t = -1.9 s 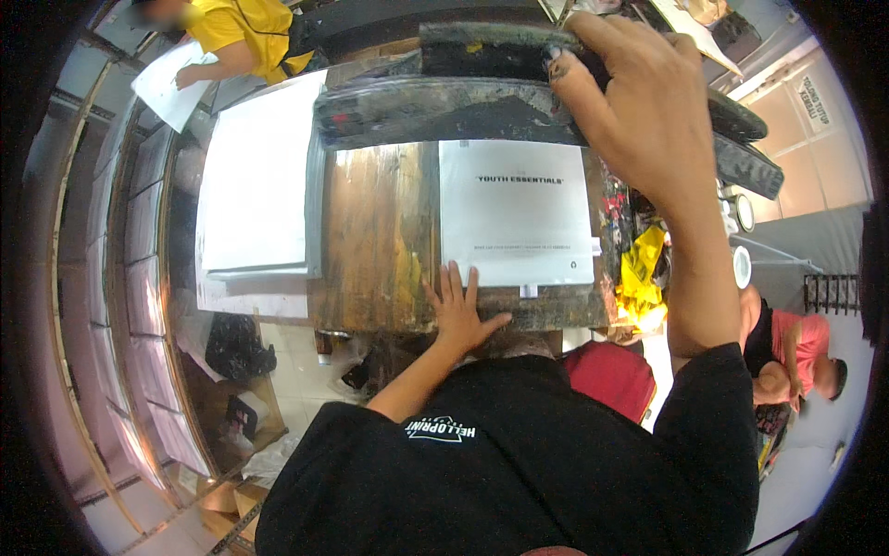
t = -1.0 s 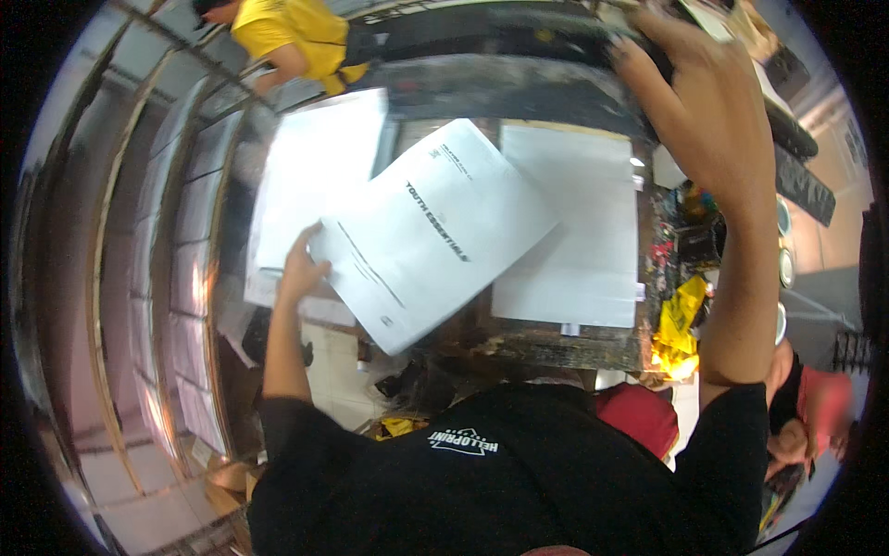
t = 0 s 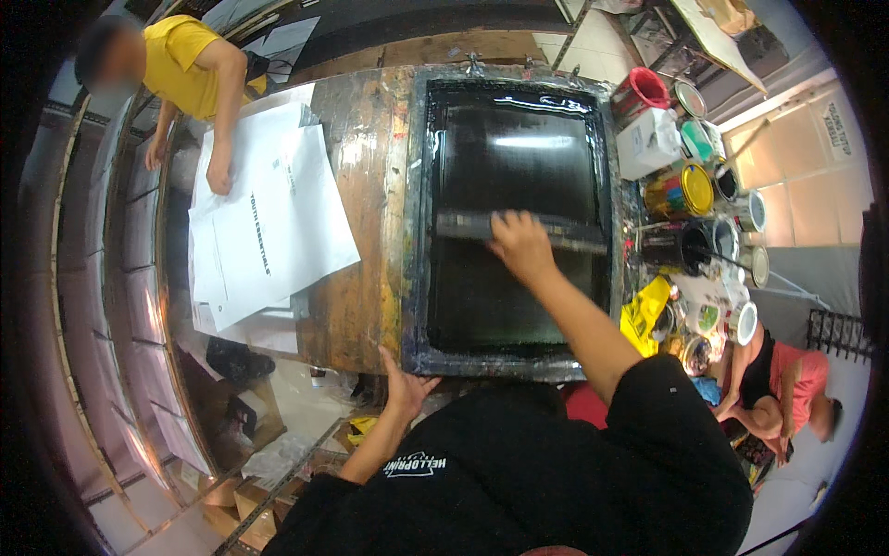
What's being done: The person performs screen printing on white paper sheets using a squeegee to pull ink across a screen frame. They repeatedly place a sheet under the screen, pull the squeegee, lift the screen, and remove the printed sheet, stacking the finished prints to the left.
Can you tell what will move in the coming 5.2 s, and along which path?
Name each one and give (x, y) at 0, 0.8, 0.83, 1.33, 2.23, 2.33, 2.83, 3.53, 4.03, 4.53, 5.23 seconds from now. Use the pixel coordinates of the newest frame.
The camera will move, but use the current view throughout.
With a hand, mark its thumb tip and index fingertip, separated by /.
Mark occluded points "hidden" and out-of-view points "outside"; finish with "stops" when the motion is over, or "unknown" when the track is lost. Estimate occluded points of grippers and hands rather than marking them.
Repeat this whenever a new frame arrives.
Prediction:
ink-stained screen printing frame: (514, 222) (524, 249) (524, 258) (532, 235) (502, 127) (541, 174) (518, 226) (514, 227) (525, 275) (518, 168) (483, 121)
ink-covered squeegee: (522, 232) (536, 343) (535, 353) (638, 190) (662, 95) (670, 145) (523, 337) (522, 130) (555, 330) (637, 84) (642, 74)
white paper sheet: hidden hidden hidden (513, 241) (274, 238) (261, 233) (274, 232) (274, 232) (274, 232) (274, 232) hidden
white paper sheet: hidden hidden hidden hidden (479, 308) (479, 308) (479, 308) (479, 308) (479, 308) (514, 238) (302, 264)
left hand: (380, 344)/(412, 349) (347, 376)/(407, 346) (337, 380)/(403, 344) (494, 364)/(457, 313) (193, 294)/(173, 266) (241, 243)/(204, 216) (390, 335)/(434, 335) (381, 364)/(422, 359) (313, 387)/(395, 330) (501, 362)/(466, 313) (202, 288)/(188, 263)
right hand: (492, 246)/(495, 218) (506, 331)/(523, 310) (509, 357)/(526, 334) (579, 194)/(623, 112) (602, 68)/outside (599, 125)/(647, 18) (499, 356)/(500, 330) (487, 133)/(499, 122) (518, 339)/(542, 311) (578, 78)/(628, 40) (588, 64)/outside

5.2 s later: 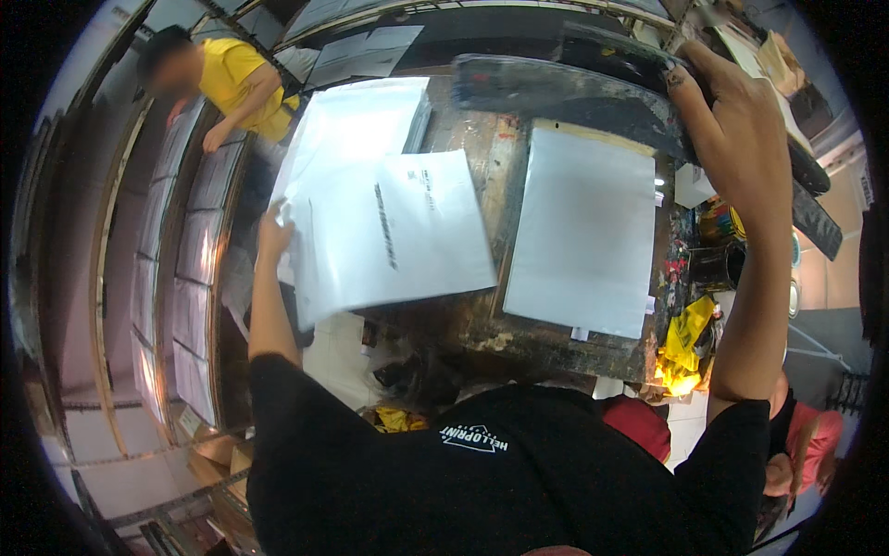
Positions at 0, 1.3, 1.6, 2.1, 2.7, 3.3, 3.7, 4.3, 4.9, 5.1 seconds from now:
ink-stained screen printing frame: (618, 100) (592, 233) (605, 227) (638, 203) (612, 43) (641, 148) (603, 227) (594, 232) (618, 231) (644, 219)
ink-covered squeegee: (702, 86) (610, 137) (613, 274) (691, 189) (704, 163) (714, 140) (587, 338) (611, 125) (619, 320) (685, 225)
white paper sheet: (392, 229) (369, 214) (369, 214) (369, 214) (369, 214) (369, 214) (369, 214) (369, 214) hidden hidden
white paper sheet: (583, 229) hidden hidden (590, 253) (587, 208) (377, 160) (376, 167) stops
left hand: (290, 222)/(282, 197) (453, 329)/(478, 341) (456, 321)/(491, 323) (557, 338)/(531, 288) (502, 256)/(493, 222) (367, 181)/(348, 157) (470, 306)/(507, 321) (455, 327)/(486, 343) (431, 309)/(502, 310) (524, 317)/(549, 251)
right hand: (676, 75)/(684, 45) (583, 134)/(593, 126) (577, 271)/(597, 257) (659, 184)/(682, 155) (695, 38)/(702, 31) (677, 133)/(701, 80) (561, 350)/(570, 328) (584, 123)/(595, 119) (590, 315)/(611, 298) (642, 211)/(669, 201)

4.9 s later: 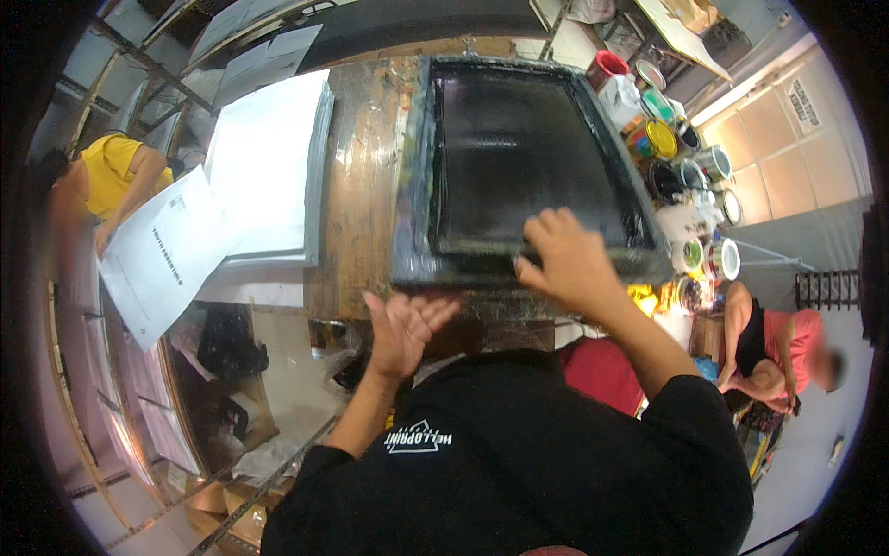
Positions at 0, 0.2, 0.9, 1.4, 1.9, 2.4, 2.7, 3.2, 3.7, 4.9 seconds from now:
ink-stained screen printing frame: (525, 167) (544, 137) outside (519, 62) (511, 178) (506, 186) (509, 176) (536, 133) outside (515, 172)
ink-covered squeegee: (549, 254) (589, 133) outside (582, 34) (521, 282) (505, 80) (508, 123) (586, 129) hidden (527, 285)
white paper sheet: (501, 212) (501, 212) (478, 172) (284, 200) (287, 198) (287, 198) (287, 198) (287, 198) (287, 198) hidden
white paper sheet: hidden hidden hidden (487, 181) (487, 181) (487, 181) (487, 181) (487, 181) (513, 154) (279, 191)
left hand: (353, 293)/(427, 277) (444, 269)/(457, 201) (394, 233)/(372, 200) (248, 179)/(225, 160) (400, 283)/(441, 294) (391, 312)/(428, 325) (395, 311)/(426, 311) (461, 257)/(457, 193) (513, 248)/(483, 212) (393, 280)/(441, 290)
right hand: (518, 257)/(535, 234) (540, 129)/(567, 115) outside (548, 22)/outside (498, 302)/(501, 277) (476, 79)/(488, 75) (479, 127)/(492, 117) (550, 131)/(567, 102) outside (499, 303)/(507, 283)

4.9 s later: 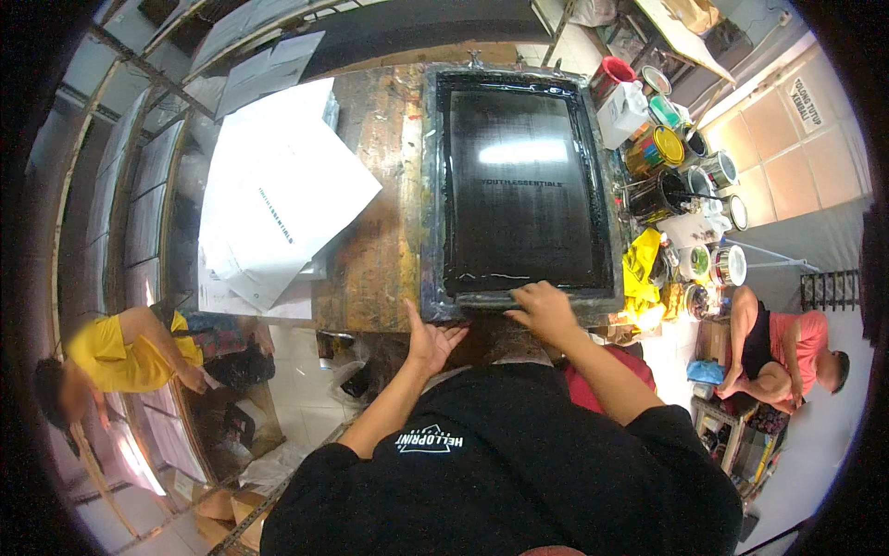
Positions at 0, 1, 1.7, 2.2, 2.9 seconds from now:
ink-stained screen printing frame: (521, 188) (515, 188) (514, 60) outside (530, 186)
ink-covered squeegee: (535, 299) (529, 202) (569, 21) (562, 166) (544, 274)
white paper sheet: hidden hidden (513, 198) (430, 189) (287, 218)
left hand: (404, 298)/(451, 304) (397, 316)/(438, 312) (509, 312)/(469, 273) (320, 266)/(303, 229) (379, 310)/(439, 296)
right hand: (508, 317)/(516, 297) (502, 209)/(514, 192) (551, 16)/(586, 34) outside (513, 284)/(530, 267)

